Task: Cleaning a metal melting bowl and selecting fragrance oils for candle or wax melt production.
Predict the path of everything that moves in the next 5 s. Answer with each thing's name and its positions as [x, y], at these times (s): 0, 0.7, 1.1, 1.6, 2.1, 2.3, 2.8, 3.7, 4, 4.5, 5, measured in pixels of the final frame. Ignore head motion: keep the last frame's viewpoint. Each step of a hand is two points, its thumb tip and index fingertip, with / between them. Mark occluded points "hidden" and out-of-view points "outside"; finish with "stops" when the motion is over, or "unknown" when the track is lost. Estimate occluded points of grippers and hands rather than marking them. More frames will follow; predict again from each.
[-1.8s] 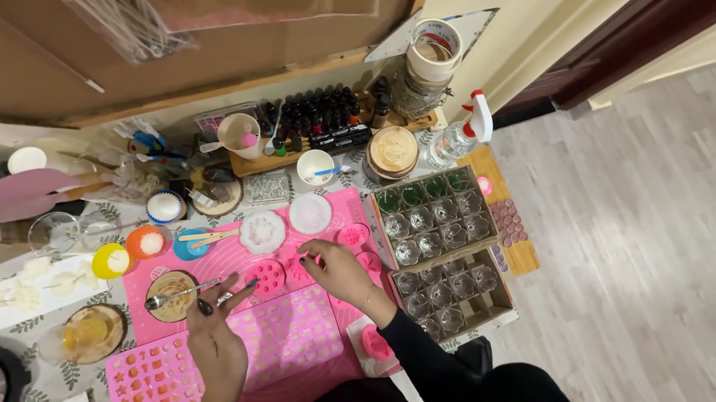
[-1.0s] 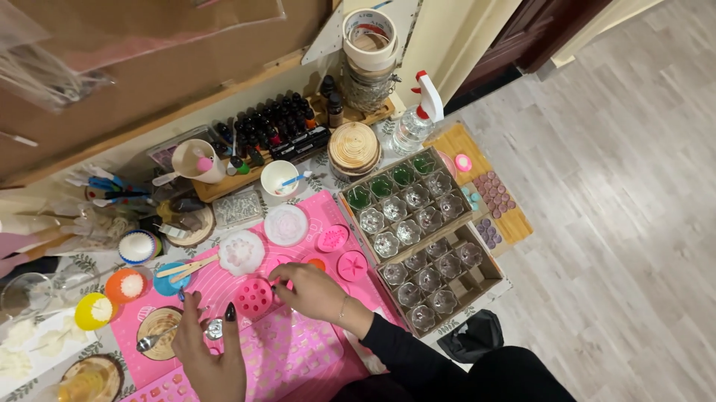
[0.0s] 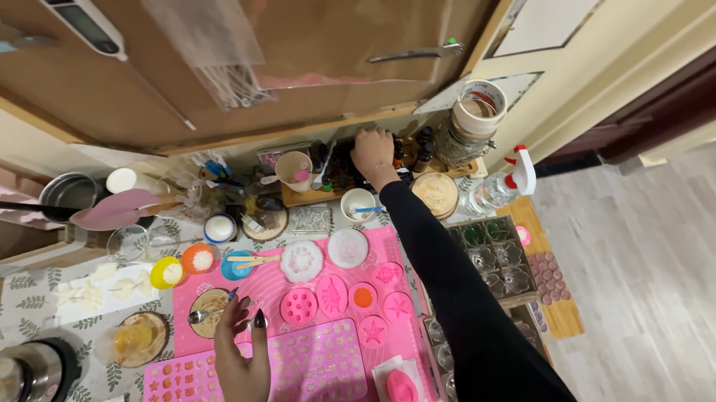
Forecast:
orange dye bottle with black cap: hidden hidden hidden hidden hidden hidden hidden [353, 143] [356, 143] [301, 267] [298, 243]
left hand: [261, 321]/[236, 297] [263, 328]/[238, 301] [259, 324]/[235, 301] [268, 319]/[245, 294] [271, 314]/[247, 290] [275, 312]/[253, 285] [273, 313]/[249, 288] [275, 310]/[252, 285] [278, 310]/[256, 285] [288, 278]/[310, 278] [288, 258]/[302, 247]
right hand: [357, 150]/[363, 141] [393, 133]/[384, 127] [382, 134]/[380, 142] [375, 133]/[380, 132] [391, 128]/[389, 142] [384, 128]/[389, 130] [360, 151]/[364, 145] [374, 137]/[371, 144] [379, 136]/[377, 143] [312, 249]/[298, 244] [359, 182]/[365, 180]

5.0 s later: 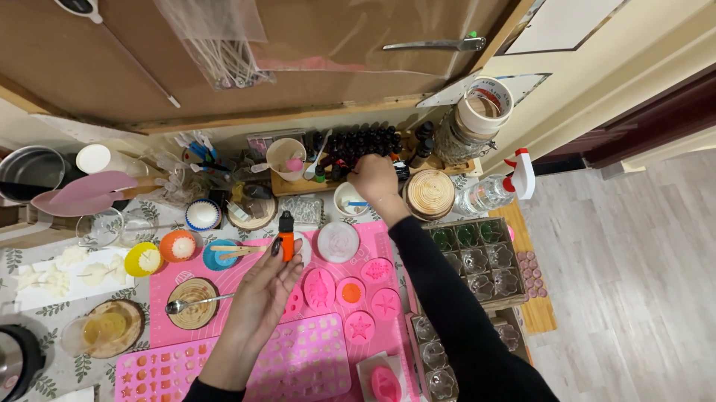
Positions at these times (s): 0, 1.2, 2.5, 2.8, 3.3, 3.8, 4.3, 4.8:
orange dye bottle with black cap: [286, 239] [290, 256] [292, 259] [274, 269] [238, 313] [263, 305] [271, 298] [273, 298]
orange dye bottle with pale orange label: [394, 154] [394, 154] [396, 160] [347, 221] [306, 262] [318, 259] [322, 248] [320, 249]
left hand: [275, 254]/[290, 242] [277, 270]/[294, 255] [292, 281]/[281, 245] [263, 291]/[281, 269] [223, 336]/[254, 317] [244, 329]/[273, 312] [254, 320]/[284, 306] [256, 320]/[286, 307]
right hand: [352, 176]/[359, 173] [342, 153]/[345, 145] [406, 161]/[412, 150] [357, 213]/[344, 196] [314, 255]/[289, 227] [323, 253]/[297, 221] [334, 231]/[296, 223] [334, 233]/[301, 228]

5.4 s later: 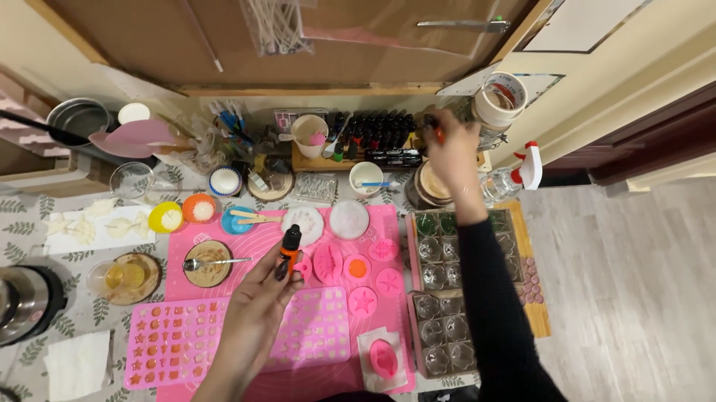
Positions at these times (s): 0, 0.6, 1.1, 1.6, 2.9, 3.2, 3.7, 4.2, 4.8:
orange dye bottle with black cap: [288, 254] [304, 231] [293, 250] [198, 306] outside outside [166, 395] outside outside
orange dye bottle with pale orange label: [436, 131] [422, 137] [412, 141] stops
left hand: [282, 273]/[288, 244] [292, 248]/[307, 232] [274, 255]/[301, 259] [38, 334]/[116, 317] outside/[36, 394] [74, 340]/[150, 360] [123, 346]/[188, 360] [98, 359]/[140, 375] outside
right hand: [428, 130]/[430, 117] [416, 138]/[417, 130] [304, 239]/[292, 230] [180, 318]/[184, 311] outside outside/[122, 400] [199, 376]/[194, 370] [162, 356]/[155, 345] outside/[11, 358]

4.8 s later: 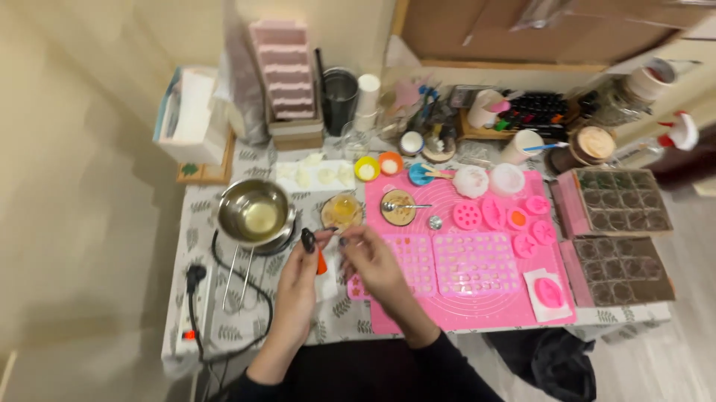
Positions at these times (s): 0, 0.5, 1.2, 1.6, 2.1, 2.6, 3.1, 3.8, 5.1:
orange dye bottle with black cap: [318, 258] [363, 255] [422, 242] [440, 240] [458, 237] [504, 263] [501, 266] [499, 270] [456, 276]
left hand: [312, 247]/[329, 236] [355, 253]/[362, 242] [412, 250]/[407, 239] [433, 245]/[424, 238] [452, 239]/[443, 232] [486, 263]/[482, 255] [492, 273]/[488, 260] [486, 270]/[482, 263] [443, 281]/[439, 265]
right hand: [346, 246]/[340, 236] [374, 258]/[363, 259] [487, 277]/[475, 264] [480, 290]/[473, 287] [499, 281]/[488, 278] [529, 256]/[508, 256] [519, 265]/[508, 264] [522, 272]/[514, 270] [477, 277]/[468, 275]

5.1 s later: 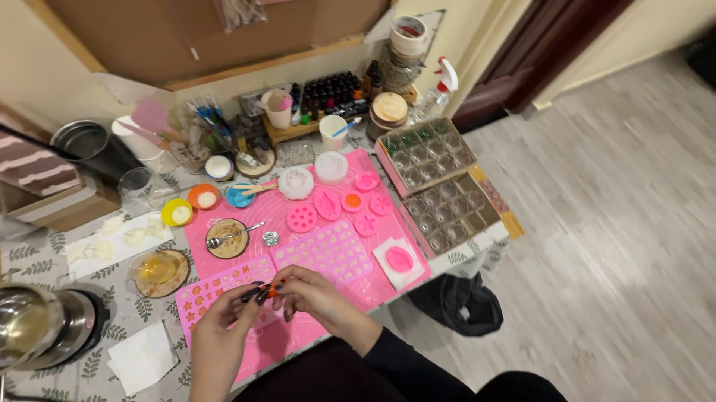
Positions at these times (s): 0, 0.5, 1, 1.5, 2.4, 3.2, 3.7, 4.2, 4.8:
orange dye bottle with black cap: [267, 291] [255, 297] [302, 263] [420, 203] [416, 203] [308, 271] [346, 258] [402, 221] [416, 213]
left hand: [256, 303]/[254, 287] [249, 313]/[240, 300] [295, 276]/[278, 256] [405, 218]/[395, 217] [419, 211]/[406, 204] [312, 284]/[291, 267] [345, 273]/[332, 260] [401, 229]/[390, 231] [419, 219]/[403, 218]
right hand: [284, 285]/[276, 286] [271, 288]/[260, 292] [319, 254]/[307, 252] [437, 197]/[424, 196] [427, 203]/[418, 202] [324, 265]/[314, 264] [361, 256]/[351, 253] [416, 223]/[410, 221] [431, 213]/[419, 206]

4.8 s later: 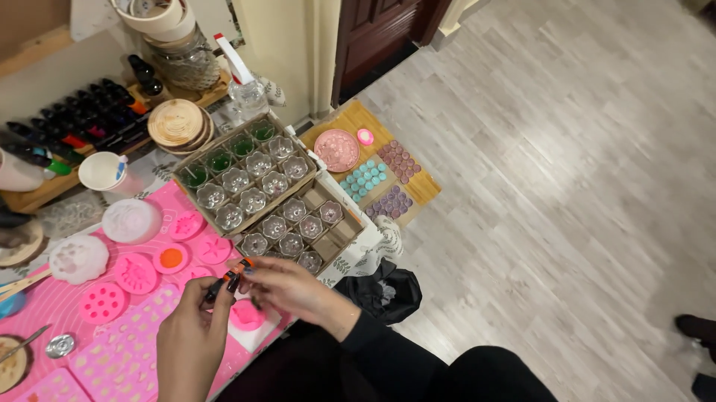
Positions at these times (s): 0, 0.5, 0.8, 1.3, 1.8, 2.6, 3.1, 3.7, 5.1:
orange dye bottle with black cap: [229, 278] [225, 267] [228, 266] [246, 270] [246, 248] [232, 265] [48, 143] hidden hidden
left hand: [229, 290]/[216, 288] [224, 282]/[209, 281] [224, 280]/[210, 275] [238, 284]/[228, 278] [191, 273]/[209, 264] [220, 285]/[211, 271] [51, 148]/[34, 144] [88, 151]/[74, 145] [62, 137]/[47, 121]
right hand: [252, 271]/[238, 263] [375, 211]/[386, 180] [377, 217]/[395, 202] [262, 273]/[253, 270] [258, 251]/[249, 241] [247, 260]/[235, 262] [204, 226]/[190, 226] [222, 204]/[209, 205] [220, 267]/[209, 269]

